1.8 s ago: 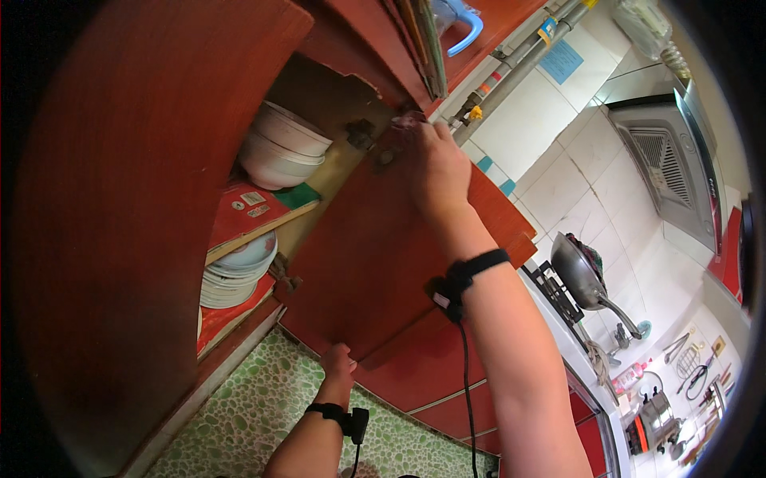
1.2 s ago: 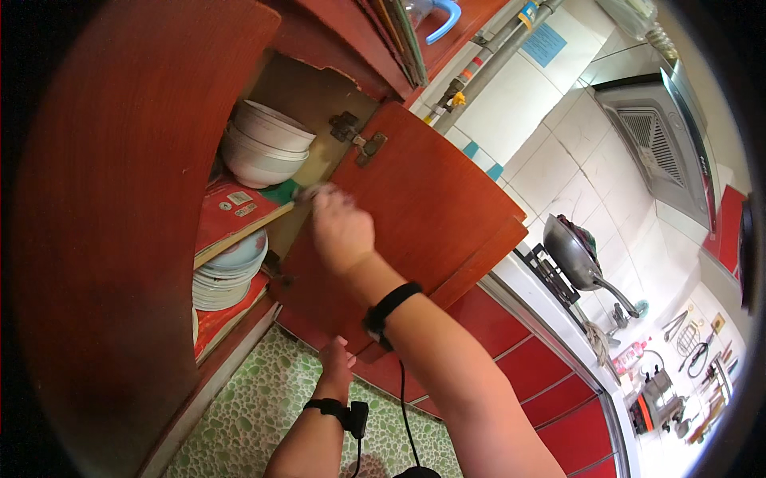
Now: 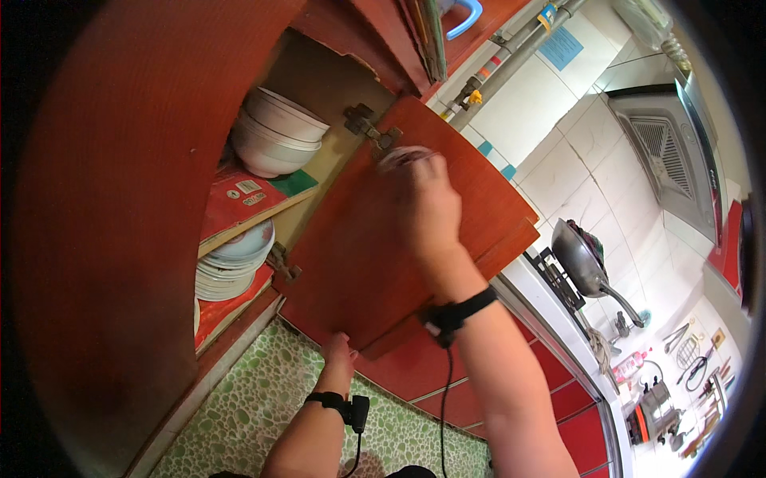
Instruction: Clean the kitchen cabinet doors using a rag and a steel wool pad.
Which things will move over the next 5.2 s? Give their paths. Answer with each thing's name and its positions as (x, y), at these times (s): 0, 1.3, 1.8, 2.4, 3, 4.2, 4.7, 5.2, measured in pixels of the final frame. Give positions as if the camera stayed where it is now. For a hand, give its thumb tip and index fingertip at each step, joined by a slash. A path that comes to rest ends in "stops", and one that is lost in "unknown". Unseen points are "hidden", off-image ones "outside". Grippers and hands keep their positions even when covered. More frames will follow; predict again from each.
purple-pink rag: (402, 159) (397, 249) (433, 241) (507, 217) (475, 233) (399, 295) (437, 277) (412, 279)
right hand: (408, 188)/(403, 170) (423, 250)/(421, 246) (456, 248)/(455, 243) (512, 226)/(513, 220) (489, 243)/(492, 238) (418, 306)/(415, 300) (457, 281)/(455, 267) (418, 296)/(420, 284)

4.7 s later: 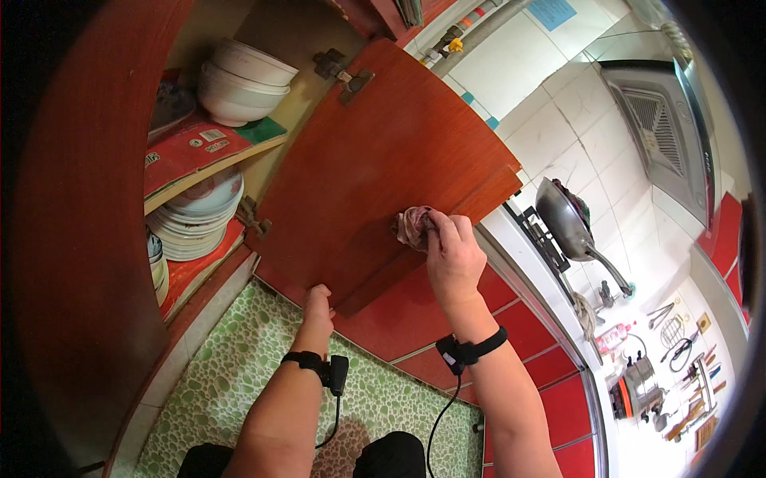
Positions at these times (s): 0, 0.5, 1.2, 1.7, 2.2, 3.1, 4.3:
purple-pink rag: (414, 227) (389, 230) (320, 298) (461, 178) (439, 194) (330, 221) (259, 250)
left hand: (327, 288)/(322, 287) (326, 288)/(324, 287) (291, 282)/(315, 282) (291, 283)/(314, 291) (285, 286)/(309, 294) (286, 297)/(316, 296) (257, 300)/(285, 298)
right hand: (436, 232)/(433, 216) (395, 248)/(397, 235) (328, 306)/(327, 300) (465, 192)/(464, 179) (441, 207)/(441, 201) (335, 238)/(334, 234) (266, 263)/(267, 259)

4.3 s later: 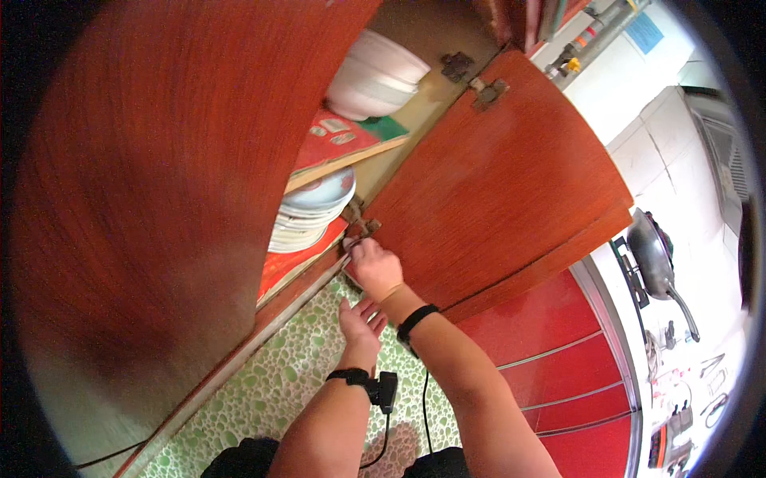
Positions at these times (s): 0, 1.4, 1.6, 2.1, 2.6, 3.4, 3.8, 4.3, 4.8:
purple-pink rag: (352, 246) (355, 242) (344, 246) (378, 284) (349, 258) (428, 299) (415, 280) (395, 250) (455, 145)
left hand: (341, 297)/(370, 297) (347, 293)/(365, 291) (345, 298)/(355, 294) (345, 298)/(364, 300) (331, 296)/(351, 298) (355, 292)/(373, 297) (347, 290)/(366, 294) (348, 293)/(369, 295) (353, 292)/(372, 294)
right hand: (358, 261)/(359, 257) (360, 254)/(362, 249) (345, 257)/(346, 253) (384, 297)/(386, 292) (358, 272)/(359, 266) (435, 308)/(437, 303) (419, 295)/(420, 288) (403, 262)/(404, 255) (462, 163)/(460, 156)

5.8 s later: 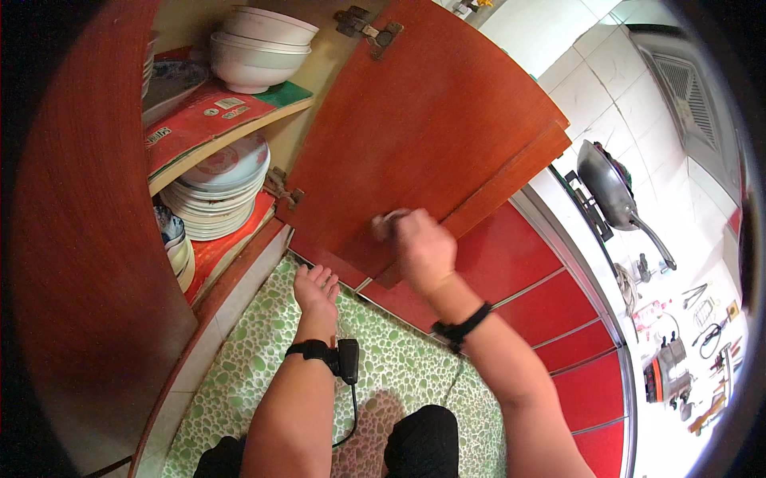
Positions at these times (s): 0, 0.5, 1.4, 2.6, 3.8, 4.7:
purple-pink rag: (388, 225) (393, 276) (378, 280) (376, 292) (271, 355) (246, 347)
red-brown wooden cabinet door with edge strip: (421, 141) (421, 141) (421, 141) (394, 151) (251, 146) (208, 119)
left hand: (301, 265)/(321, 266) (326, 267)/(344, 271) (317, 269)/(333, 273) (298, 263)/(310, 267) (299, 312)/(276, 282) (261, 306)/(239, 284)
right hand: (407, 230)/(406, 225) (403, 282)/(398, 275) (388, 283)/(386, 274) (383, 294)/(387, 289) (283, 346)/(271, 340) (263, 325)/(250, 327)

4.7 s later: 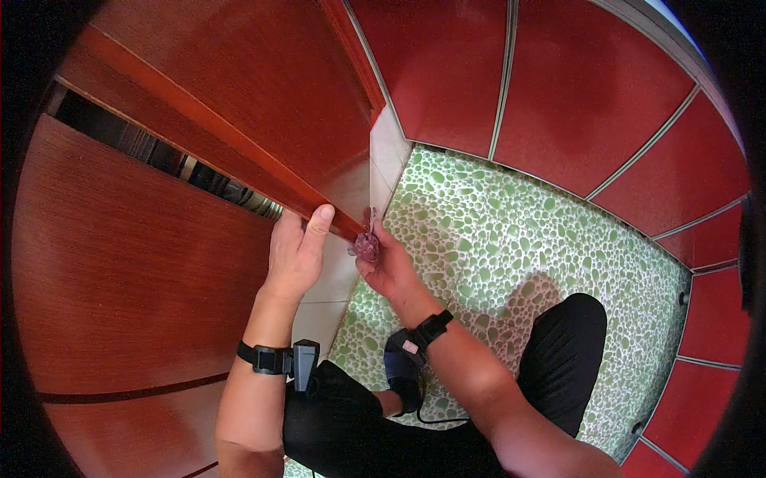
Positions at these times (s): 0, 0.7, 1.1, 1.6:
purple-pink rag: (365, 246) (342, 255) (345, 252) (374, 146)
red-brown wooden cabinet door with edge strip: (245, 90) (222, 104) (215, 91) (207, 108)
left hand: (326, 204)/(319, 192) (323, 202)/(306, 188) (319, 208)/(301, 190) (345, 209)/(330, 194)
right hand: (377, 221)/(366, 226) (350, 233)/(340, 231) (355, 219)/(343, 221) (375, 133)/(368, 132)

